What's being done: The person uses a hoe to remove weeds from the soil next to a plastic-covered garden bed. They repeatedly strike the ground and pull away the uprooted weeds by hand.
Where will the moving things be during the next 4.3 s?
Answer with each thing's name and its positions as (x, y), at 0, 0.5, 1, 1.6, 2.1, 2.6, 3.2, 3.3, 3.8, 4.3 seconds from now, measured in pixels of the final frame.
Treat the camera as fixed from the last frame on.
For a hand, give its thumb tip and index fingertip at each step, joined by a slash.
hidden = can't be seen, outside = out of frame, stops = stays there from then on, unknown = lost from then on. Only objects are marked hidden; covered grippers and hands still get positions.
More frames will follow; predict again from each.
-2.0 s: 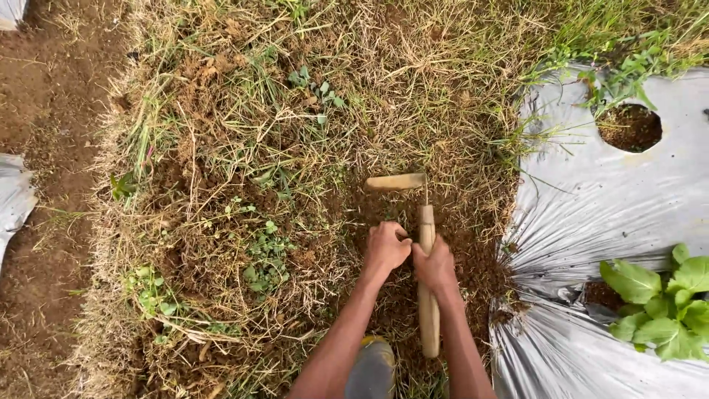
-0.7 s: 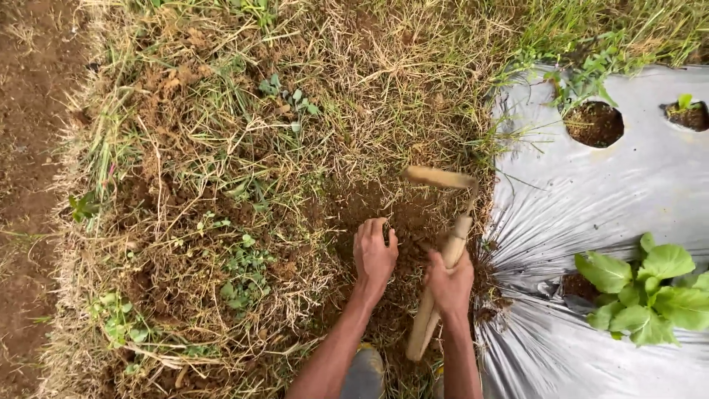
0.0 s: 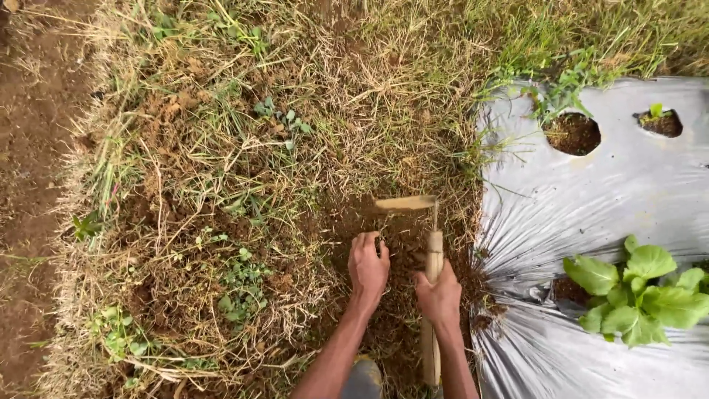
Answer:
hand hoe with wooden handle: (434, 259) (447, 246) (454, 266) (431, 237) (432, 235) (450, 257) (462, 254) (437, 267) (438, 283) (445, 272)
left hand: (381, 243)/(379, 235) (376, 237)/(376, 231) (385, 221)/(384, 211) (382, 236)/(384, 231) (381, 240)/(384, 235) (382, 248)/(385, 249) (396, 242)/(390, 229) stops
right hand: (421, 276)/(429, 266) (432, 257)/(437, 250) (434, 277)/(442, 273) (416, 243)/(419, 242) (415, 246)/(417, 239) (432, 265)/(432, 264) (438, 257)/(439, 256) (423, 276)/(426, 275) (423, 290)/(428, 288) (425, 278)/(425, 280)

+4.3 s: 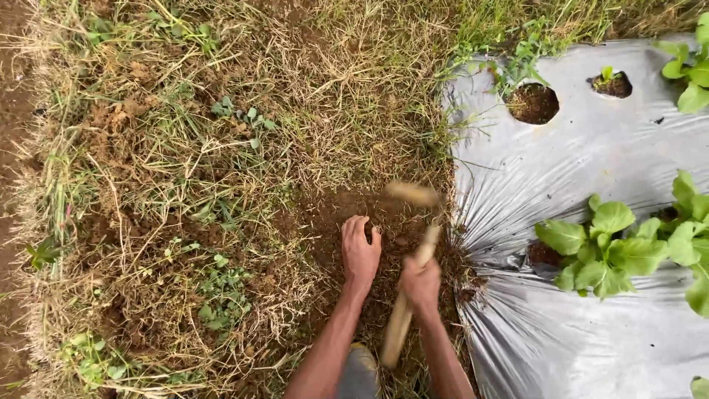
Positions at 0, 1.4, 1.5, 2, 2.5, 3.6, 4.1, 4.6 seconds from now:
hand hoe with wooden handle: (424, 253) (439, 272) (445, 261) (447, 241) (448, 240) (442, 248) (427, 234) (409, 240)
left hand: (374, 228)/(367, 217) (383, 226)/(379, 218) (379, 230)/(378, 225) (378, 234)/(379, 229) (380, 224)/(375, 216) (380, 214)/(381, 214) (374, 220)/(377, 218) (355, 230)/(356, 222)
right hand: (405, 262)/(405, 263) (420, 279)/(426, 280) (426, 266)/(428, 266) (428, 241)/(430, 242) (431, 242)/(434, 242) (423, 252)/(428, 247) (411, 239)/(413, 240) (397, 249)/(402, 251)

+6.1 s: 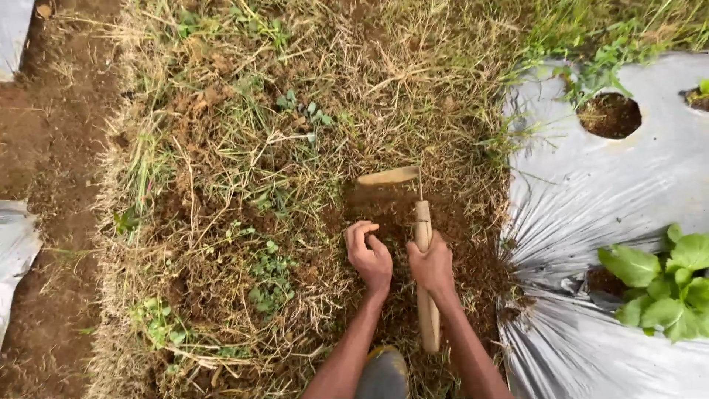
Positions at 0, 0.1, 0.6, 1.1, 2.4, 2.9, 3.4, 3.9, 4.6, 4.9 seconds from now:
hand hoe with wooden handle: (423, 233) (415, 226) (439, 264) (428, 243) (428, 239) (429, 248) (446, 240) (444, 231) (461, 255) (476, 292)
left hand: (365, 236)/(378, 229) (368, 237)/(379, 227) (376, 238)/(369, 212) (397, 247)/(397, 244) (376, 240)/(374, 228) (370, 238)/(369, 225) (370, 236)/(368, 223) (372, 237)/(366, 225) (406, 232)/(405, 227) (477, 225)/(477, 230)
right hand: (411, 246)/(418, 242) (402, 238)/(410, 233) (425, 279)/(439, 272) (416, 258)/(426, 254) (419, 249)/(420, 248) (414, 256)/(416, 260) (429, 247)/(427, 250) (427, 240)/(424, 241) (447, 259)/(447, 268) (462, 296)/(464, 301)

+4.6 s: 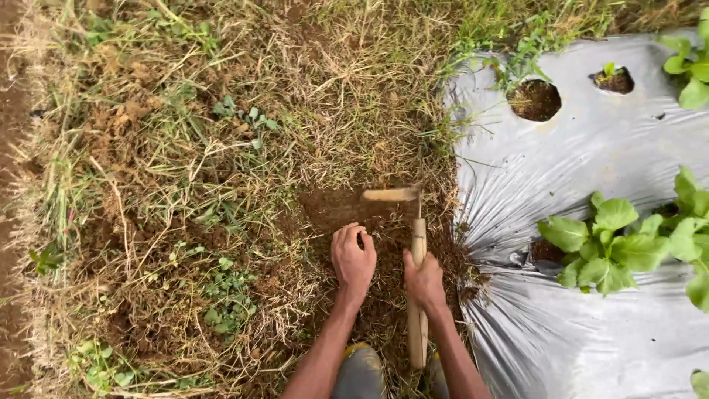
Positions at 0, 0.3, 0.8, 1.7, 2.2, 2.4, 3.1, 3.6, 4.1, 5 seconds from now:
hand hoe with wooden handle: (419, 248) (437, 281) (507, 280) (504, 279) (487, 277) (478, 278) (467, 279) (468, 275) (484, 272) (466, 251)
left hand: (364, 233)/(363, 228) (429, 217)/(429, 223) (458, 193)/(449, 186) (451, 200)/(441, 197) (437, 201)/(435, 195) (433, 199)/(434, 195) (429, 199)/(428, 194) (429, 199)/(430, 195) (427, 199)/(427, 193) (415, 210)/(410, 211)
right hand: (406, 254)/(408, 262) (424, 287)/(427, 292) (492, 276)/(490, 278) (490, 275)/(486, 279) (473, 276)/(471, 278) (466, 276)/(465, 283) (454, 281)/(454, 283) (454, 279)/(453, 284) (467, 273)/(469, 274) (449, 256)/(450, 260)

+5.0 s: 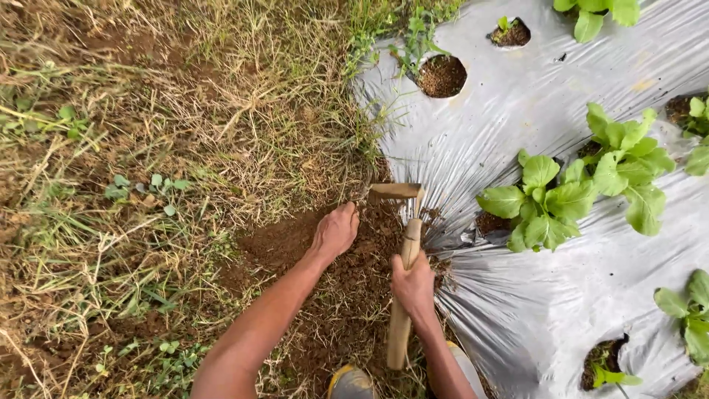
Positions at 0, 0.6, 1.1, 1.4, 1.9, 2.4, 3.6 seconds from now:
hand hoe with wooden handle: (410, 248) (407, 257) (434, 236) (417, 245) (421, 237) (418, 243) (419, 256)
left hand: (355, 219)/(353, 219) (379, 210)/(359, 193) (362, 218)/(361, 215) (364, 217)/(362, 211) (366, 220)/(361, 211) (373, 226)/(367, 220) (360, 239)/(375, 218)
right hand: (396, 258)/(398, 262) (394, 266)/(394, 270) (417, 239)/(418, 240) (403, 257)/(406, 258) (402, 243)/(406, 247) (399, 251)/(400, 258) (409, 261)/(413, 266)

